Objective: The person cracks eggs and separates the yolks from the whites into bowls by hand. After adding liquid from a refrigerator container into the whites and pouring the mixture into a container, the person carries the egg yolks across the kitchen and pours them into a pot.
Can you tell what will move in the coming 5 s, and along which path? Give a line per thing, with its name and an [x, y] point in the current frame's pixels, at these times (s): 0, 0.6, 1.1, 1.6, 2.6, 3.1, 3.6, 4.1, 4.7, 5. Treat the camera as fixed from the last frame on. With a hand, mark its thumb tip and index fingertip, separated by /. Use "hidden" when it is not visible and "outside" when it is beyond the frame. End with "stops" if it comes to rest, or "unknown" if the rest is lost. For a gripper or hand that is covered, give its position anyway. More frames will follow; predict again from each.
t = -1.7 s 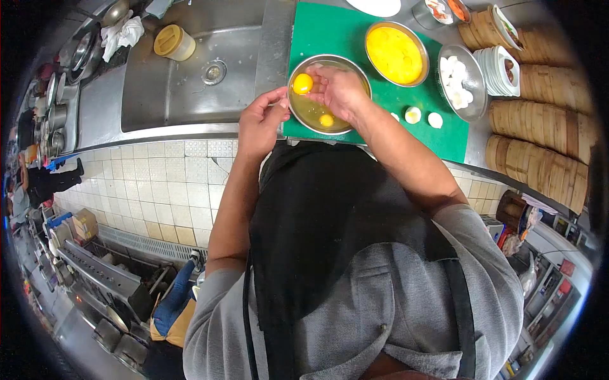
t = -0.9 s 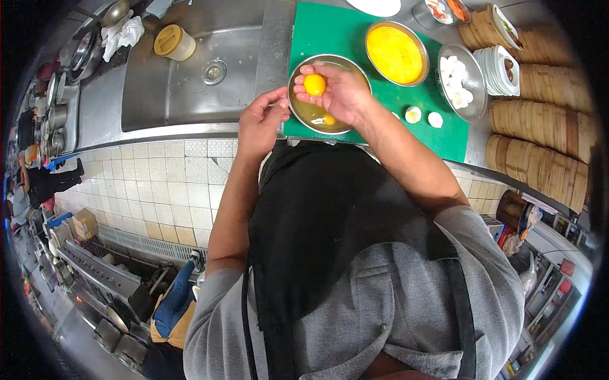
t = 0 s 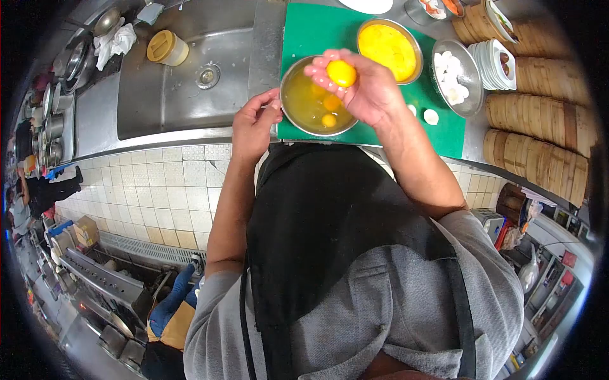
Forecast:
egg yolk: hidden [315, 85] [315, 85] [313, 86] [335, 73] [399, 38] hidden hidden hidden hidden
egg yolk: hidden hidden hidden hidden hidden [309, 87] [309, 87] [309, 87] [313, 88] [321, 79]
right hand: [343, 53]/[328, 57] [393, 36]/[387, 36] [313, 62]/[316, 68] [311, 60]/[300, 78] [334, 54]/[319, 61] [405, 19]/[386, 18] [386, 34]/[374, 34] [303, 66]/[305, 70] [308, 65]/[295, 80] [320, 53]/[303, 69]

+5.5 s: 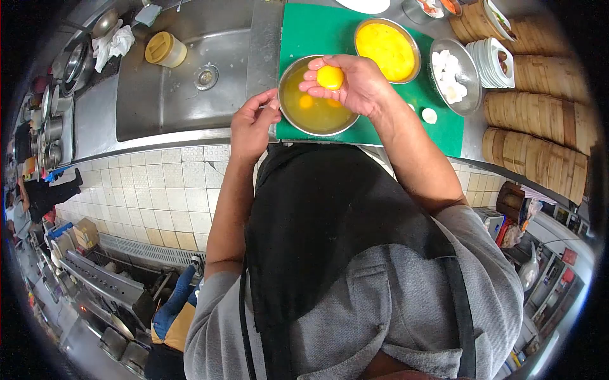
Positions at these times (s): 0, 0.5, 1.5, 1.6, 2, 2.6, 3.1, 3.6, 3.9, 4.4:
egg yolk: [330, 78] [417, 31] hidden hidden hidden hidden hidden hidden hidden hidden
egg yolk: [305, 102] [305, 102] [310, 104] [314, 101] [325, 85] [335, 81] [399, 43] hidden hidden hidden
right hand: [328, 55]/[312, 64] [419, 14]/[402, 11] [302, 85]/[296, 97] [306, 82]/[298, 95] [319, 62]/[306, 76] [332, 59]/[319, 69] [402, 26]/[393, 27] [319, 66]/[319, 71] [311, 66]/[300, 78] [319, 53]/[300, 70]

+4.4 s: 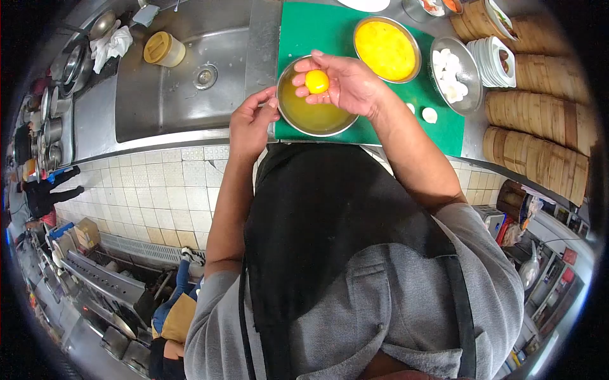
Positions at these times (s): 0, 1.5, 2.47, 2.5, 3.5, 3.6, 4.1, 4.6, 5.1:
yolk-stained eggshell: [411, 108] [411, 108] [411, 108] [411, 108] [411, 108] [411, 108] [418, 108] [440, 134] hidden
white eggshell: [429, 115] [429, 115] [429, 115] [429, 115] [429, 115] [429, 115] [432, 113] [444, 138] hidden
left hand: [274, 99]/[275, 90] [274, 100]/[274, 91] [272, 101]/[273, 92] [272, 101]/[273, 92] [271, 102]/[268, 90] [267, 102]/[264, 90] [264, 85]/[264, 75] stops
right hand: [317, 52]/[298, 70] [321, 63]/[311, 64] [297, 70]/[284, 81] [298, 69]/[284, 80] [409, 38]/[405, 38] [425, 63]/[422, 60] [388, 121]/[405, 98] [436, 133]/[442, 130] [430, 160]/[439, 158]

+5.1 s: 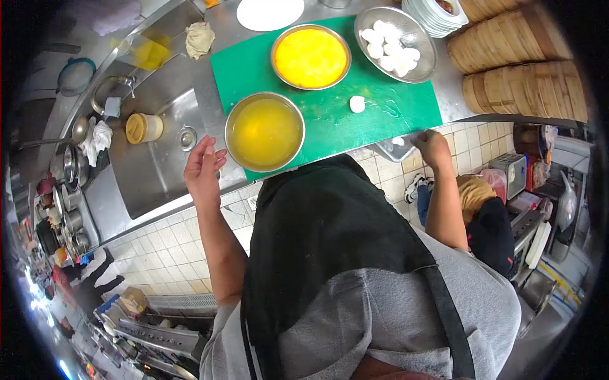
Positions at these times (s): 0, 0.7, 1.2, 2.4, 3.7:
refrigerator door: hidden hidden hidden [563, 142] [566, 173]
left hand: [210, 145]/[209, 137] [197, 167]/[195, 159] [200, 139]/[192, 126] [507, 146]/[513, 134] [556, 124]/[560, 111]
right hand: [409, 142]/[419, 135] [403, 152]/[406, 141] [436, 145]/[442, 139] [585, 159]/[582, 156] [579, 215]/[576, 206]

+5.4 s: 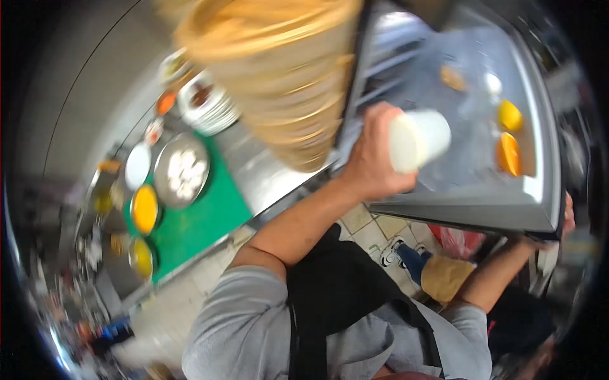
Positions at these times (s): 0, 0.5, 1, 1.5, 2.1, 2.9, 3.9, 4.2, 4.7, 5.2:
refrigerator door: [495, 142] [407, 161] [285, 227] [285, 227] hidden hidden hidden hidden hidden hidden
translucent white plastic jar: [425, 137] [175, 295] [113, 340] [91, 318] [85, 278] [74, 284] [83, 279] [100, 273] [94, 269] [94, 269]
cream round jar lid: [402, 143] [209, 263] [152, 301] [119, 297] [89, 267] [91, 261] [100, 259] [115, 254] [73, 296] [71, 299]
left hand: [410, 166]/[398, 110] [229, 272]/[189, 249] [168, 312]/[136, 287] [133, 307]/[107, 283] [95, 269]/[81, 252] [97, 274]/[88, 247] [102, 272]/[99, 244] [117, 267]/[116, 240] [77, 285]/[70, 267] [70, 300]/[61, 272]
right hand: [565, 224]/[563, 201] [540, 158]/[534, 138] [187, 302]/[159, 276] [147, 294]/[146, 254] [117, 272]/[112, 241] [114, 269]/[114, 239] [139, 274]/[132, 237] [157, 264]/[154, 235] [164, 253]/[170, 233] [189, 259]/[192, 252]

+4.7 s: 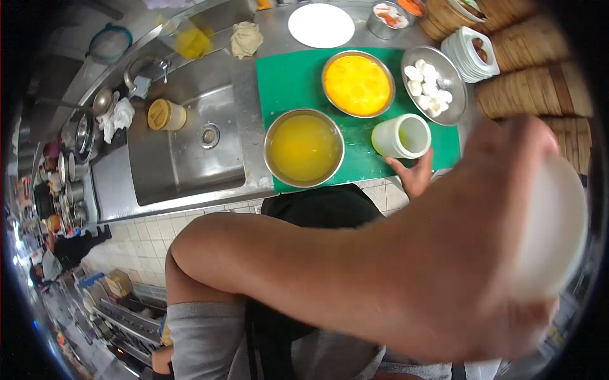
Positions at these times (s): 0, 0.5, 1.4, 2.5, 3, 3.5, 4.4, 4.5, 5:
translucent white plastic jar: [401, 137] [401, 137] [401, 137] [411, 124] [404, 114] [407, 107] [325, 49] [292, 51] [284, 82]
cream round jar lid: [547, 228] [495, 252] [186, 124] [203, 164] [201, 167] [201, 168] [203, 165] [200, 170] [197, 189]
left hand: [518, 193]/[540, 145] [499, 262]/[535, 124] [207, 142]/[182, 76] [205, 159]/[192, 147] [205, 163]/[191, 152] [205, 164]/[191, 153] [209, 163]/[193, 144] [206, 169]/[189, 150] [201, 187]/[188, 172]
right hand: [389, 157]/[412, 139] [391, 176]/[408, 170] [351, 169]/[359, 159] [400, 142]/[432, 107] [408, 137]/[419, 90] [420, 130]/[418, 81] [319, 79]/[354, 24] [288, 81]/[317, 29] [306, 106]/[320, 70]

